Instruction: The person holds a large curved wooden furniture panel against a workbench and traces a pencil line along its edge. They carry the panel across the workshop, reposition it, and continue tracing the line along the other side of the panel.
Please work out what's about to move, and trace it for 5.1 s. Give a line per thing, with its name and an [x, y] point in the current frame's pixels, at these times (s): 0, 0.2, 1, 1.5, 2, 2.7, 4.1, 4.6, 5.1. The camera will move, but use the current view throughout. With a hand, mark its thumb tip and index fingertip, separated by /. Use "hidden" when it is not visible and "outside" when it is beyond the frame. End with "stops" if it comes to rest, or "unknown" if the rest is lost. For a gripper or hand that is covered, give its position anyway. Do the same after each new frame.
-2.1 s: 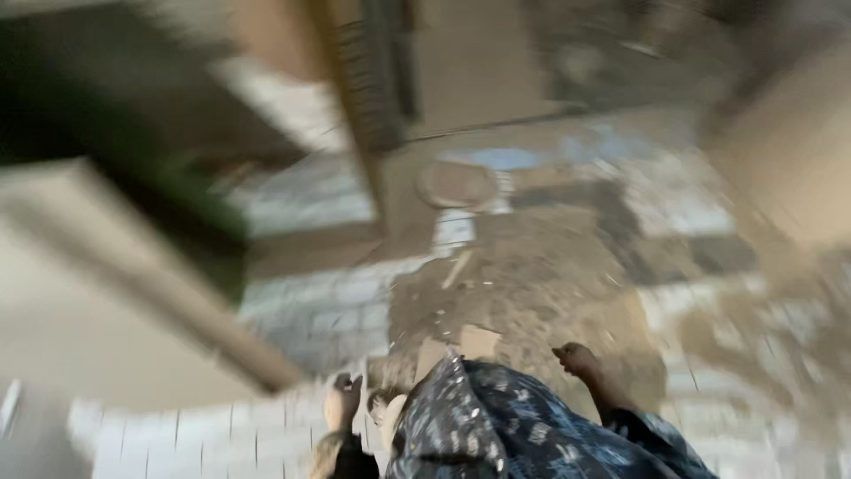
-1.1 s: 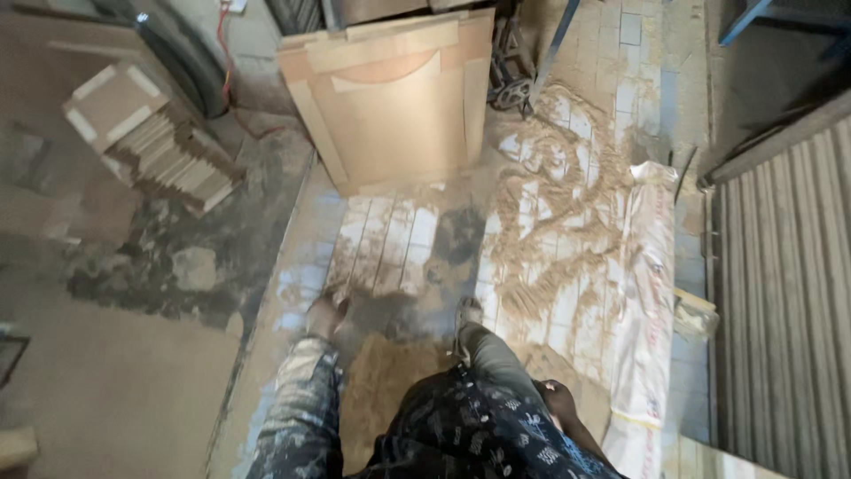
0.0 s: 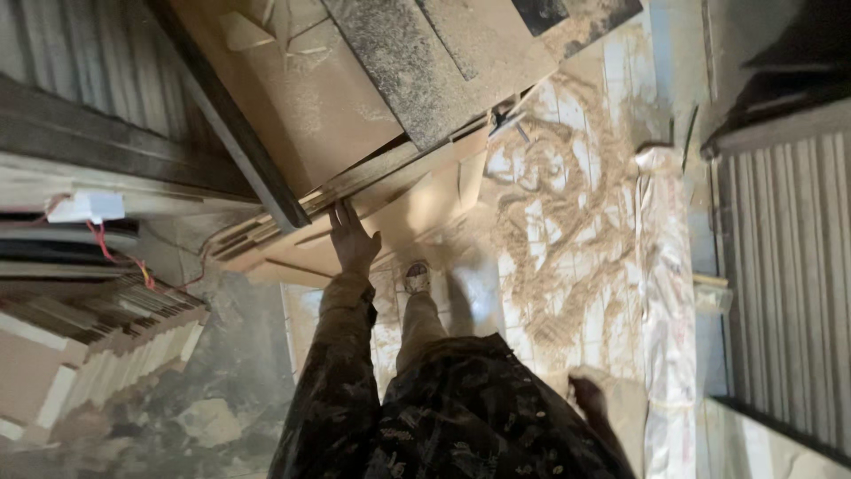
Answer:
wooden panel with raised strips and curved trim: [386, 217] [392, 225] [497, 213] [514, 85] [580, 107] [568, 33] outside stops
left hand: [381, 232]/[343, 194] [374, 241]/[355, 216] [548, 203]/[534, 190] [518, 56]/[475, 77] [533, 67]/[507, 92] [577, 162]/[548, 197] [579, 22]/[591, 40] [574, 19]/[580, 44] [568, 15]/[579, 33]
right hand: [561, 366]/[564, 364] [551, 341]/[551, 340] [595, 304]/[587, 327] [781, 248]/[740, 229] [822, 124]/[795, 136] [824, 14]/[810, 32] outside outside outside

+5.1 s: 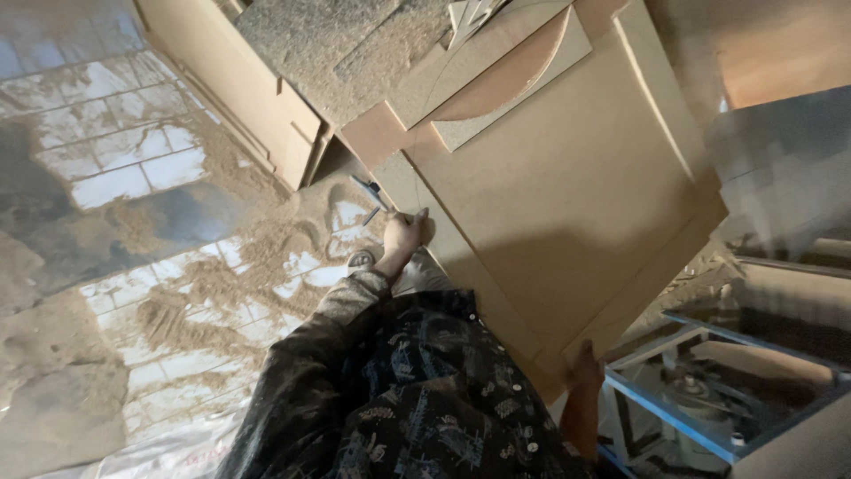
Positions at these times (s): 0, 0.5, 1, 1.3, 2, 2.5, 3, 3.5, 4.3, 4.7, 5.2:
wooden panel with raised strips and curved trim: [539, 184] [562, 167] [635, 110] [622, 116] [559, 185] [555, 179] [550, 178] [546, 177] [543, 188] [550, 183] [553, 179]
left hand: [428, 208]/[420, 228] [446, 176]/[435, 200] [521, 91]/[503, 114] [514, 99]/[501, 123] [423, 209]/[411, 229] [424, 196]/[411, 216] [424, 184]/[412, 203] [422, 173]/[411, 198] [424, 175]/[410, 193] [428, 159]/[419, 173] [430, 163]/[422, 176]
right hand: [592, 336]/[592, 330] [603, 323]/[608, 313] [639, 275]/[642, 275] [639, 276]/[627, 281] [590, 341]/[589, 338] [585, 346]/[582, 342] [573, 353]/[566, 353] [542, 357]/[560, 345] [521, 368]/[549, 352] [517, 359]/[540, 341] [517, 354]/[538, 338]

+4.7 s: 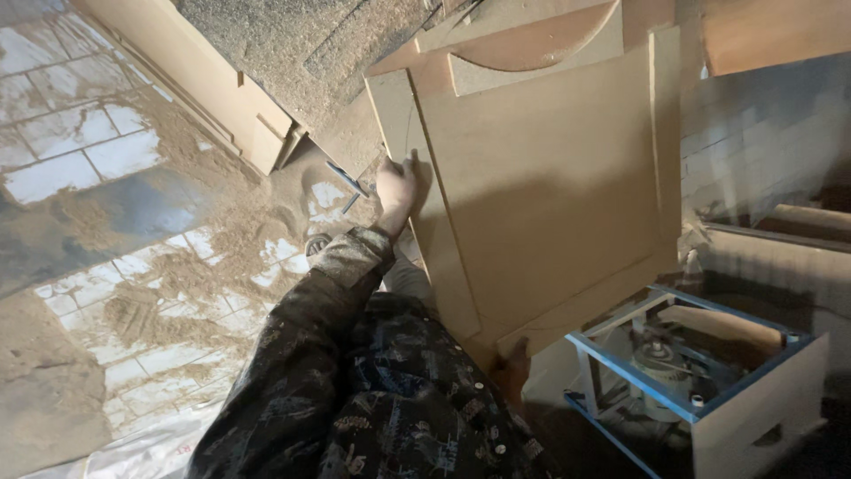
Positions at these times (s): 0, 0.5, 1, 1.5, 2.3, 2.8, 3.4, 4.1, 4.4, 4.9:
wooden panel with raised strips and curved trim: [539, 173] [541, 167] [547, 162] [547, 159] [589, 116] [592, 107] [577, 126] [583, 132] [556, 173] [548, 169]
left hand: [412, 150]/[403, 164] [414, 154]/[406, 166] [418, 148]/[407, 161] [419, 140]/[408, 156] [472, 63]/[455, 79] [487, 41]/[466, 59] [479, 63]/[460, 86] [468, 80]/[451, 94] [413, 136]/[401, 147] [414, 136]/[397, 157]
right hand: [504, 345]/[526, 327] [504, 340]/[524, 323] [507, 337]/[526, 322] [511, 334]/[527, 322] [551, 290]/[536, 278] [562, 267]/[551, 260] [556, 278]/[547, 274] [545, 292]/[543, 283] [596, 319]/[570, 293] [566, 311]/[557, 298]

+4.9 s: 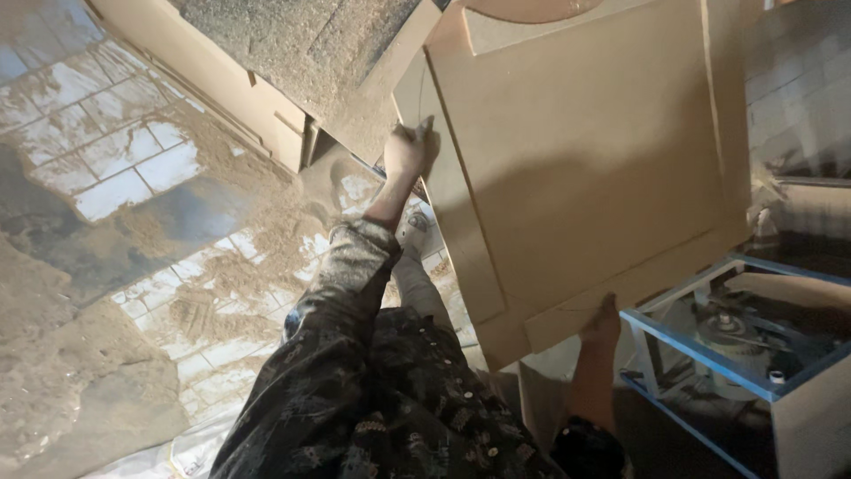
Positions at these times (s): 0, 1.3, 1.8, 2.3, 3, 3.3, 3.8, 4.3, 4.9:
wooden panel with raised strips and curved trim: [585, 133] [584, 118] [586, 118] [608, 92] [585, 136] [587, 127] [579, 137] [583, 129] [586, 122]
left hand: [434, 114]/[419, 140] [441, 103]/[433, 122] [452, 83]/[440, 98] [482, 28]/[469, 51] [438, 79]/[428, 100] [454, 53]/[442, 74] [420, 150]/[410, 170] [428, 109]/[423, 116] [441, 85]/[431, 90]
right hand: [615, 287]/[604, 273] [576, 285]/[564, 271] [572, 281]/[559, 266] [593, 253]/[581, 238] [607, 298]/[602, 284] [601, 292]/[595, 281] [591, 306]/[581, 298] [581, 295]/[576, 283] [581, 283]/[577, 275]

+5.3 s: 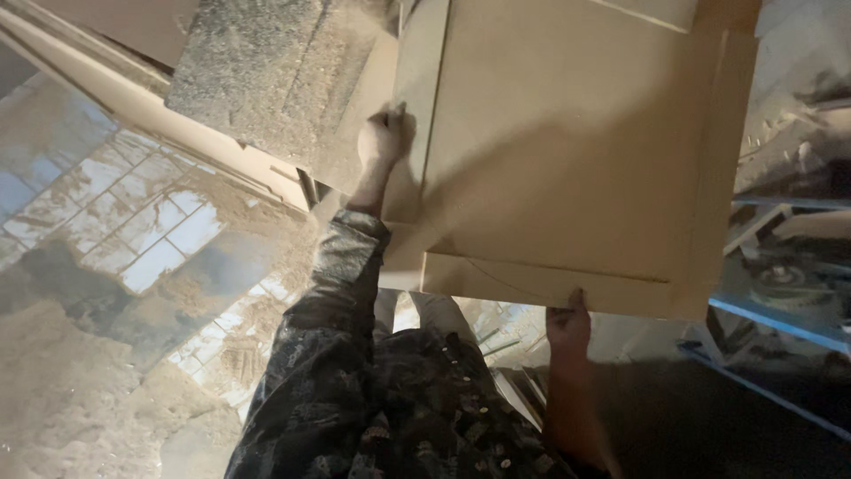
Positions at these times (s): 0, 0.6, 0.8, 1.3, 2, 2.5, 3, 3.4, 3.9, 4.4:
wooden panel with raised strips and curved trim: [569, 126] [559, 132] [556, 136] [558, 141] [553, 139] [552, 136] [551, 138] [561, 119] [620, 36] [605, 62]
left hand: [404, 102]/[398, 123] [375, 144]/[371, 159] [373, 130]/[368, 147] [364, 122]/[357, 140] [363, 72]/[354, 89] [412, 258]/[434, 217] [409, 240]/[433, 205] [413, 214]/[435, 177] [431, 118]/[477, 76] [442, 144]/[476, 98]
right hand: [582, 288]/[578, 285] [555, 287]/[548, 283] [548, 286]/[541, 282] [598, 317]/[593, 310] [558, 316]/[554, 306] [545, 308]/[541, 293] [542, 307]/[539, 296] [537, 292]/[541, 281] [552, 222]/[562, 211] [606, 249]/[603, 237]

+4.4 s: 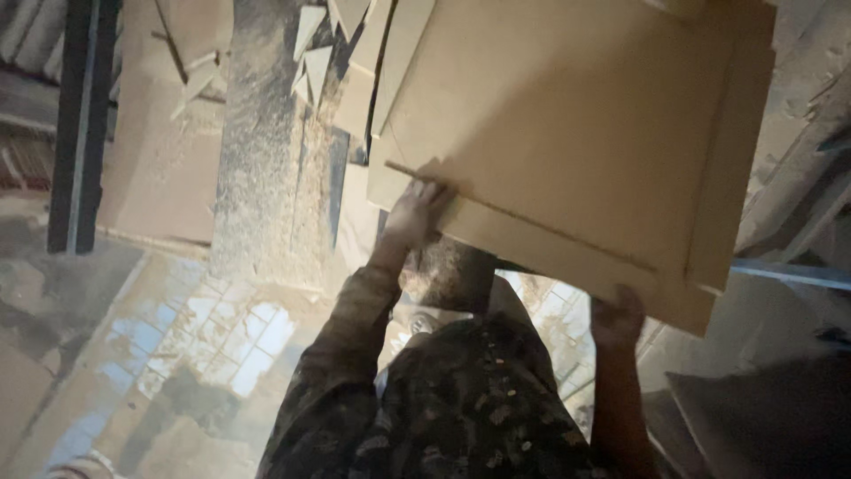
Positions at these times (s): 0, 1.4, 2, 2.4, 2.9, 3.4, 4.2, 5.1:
wooden panel with raised strips and curved trim: [565, 113] [551, 177] [540, 180] [546, 189] [543, 187] [535, 182] [528, 190] [545, 177]
left hand: [438, 231]/[454, 185] [443, 302]/[454, 314] [431, 290]/[442, 304] [436, 299]/[446, 312] [431, 285]/[439, 300] [420, 281]/[426, 292] [408, 260]/[416, 274] [396, 213]/[402, 230]
right hand: [637, 284]/[632, 270] [716, 294]/[718, 292] [695, 306]/[692, 301] [702, 310]/[712, 311] [694, 312]/[697, 319] [683, 313]/[680, 321] [653, 331]/[655, 334] [610, 316]/[605, 327]

